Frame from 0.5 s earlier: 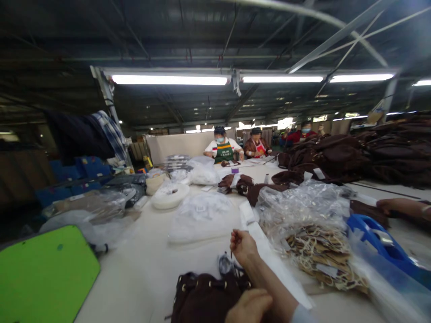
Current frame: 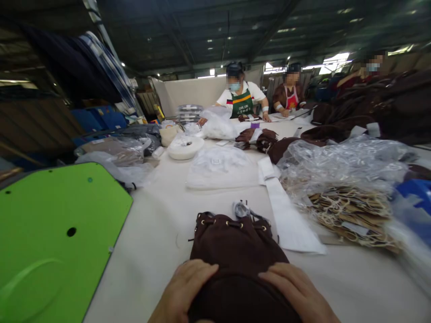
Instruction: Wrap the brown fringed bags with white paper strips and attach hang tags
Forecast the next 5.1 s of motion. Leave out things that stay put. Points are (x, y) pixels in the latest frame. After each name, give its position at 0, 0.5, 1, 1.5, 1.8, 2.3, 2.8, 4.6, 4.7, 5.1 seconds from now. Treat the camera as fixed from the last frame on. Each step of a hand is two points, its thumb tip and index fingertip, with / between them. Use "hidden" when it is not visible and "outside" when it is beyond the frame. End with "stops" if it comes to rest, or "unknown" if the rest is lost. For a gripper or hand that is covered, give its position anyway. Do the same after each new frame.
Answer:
brown fringed drawstring bag: (233, 265) (239, 268) (240, 271) (249, 265) (241, 267) (244, 268) (243, 268) (247, 266) (245, 261) (243, 260)
left hand: outside/(214, 271) (234, 313)/(231, 283) (220, 271)/(225, 266) (195, 307)/(198, 274) (205, 289)/(203, 283) (202, 295)/(205, 292) (203, 295)/(213, 259) (249, 277)/(248, 247) (244, 275)/(246, 248) (241, 273)/(238, 244)
right hand: outside/(265, 283) (266, 318)/(254, 278) (259, 275)/(257, 278) (297, 288)/(302, 259) (298, 299)/(298, 269) (288, 290)/(284, 279) (287, 287)/(278, 267) unknown

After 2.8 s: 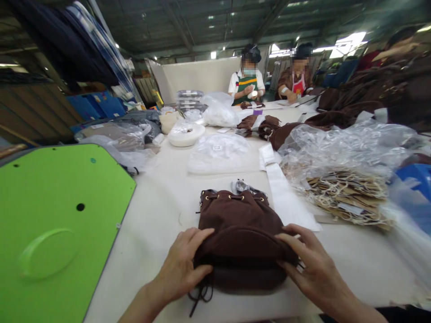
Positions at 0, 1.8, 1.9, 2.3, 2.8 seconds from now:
left hand: (205, 260)/(214, 231) (246, 246)/(247, 221) (242, 246)/(244, 222) (239, 243)/(237, 219) (236, 249)/(227, 219)

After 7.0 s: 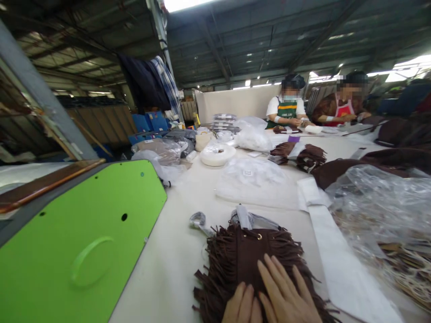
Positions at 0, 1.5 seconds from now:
left hand: (242, 300)/(250, 292) (205, 219)/(208, 208)
right hand: (270, 289)/(261, 265) (261, 301)/(254, 276)

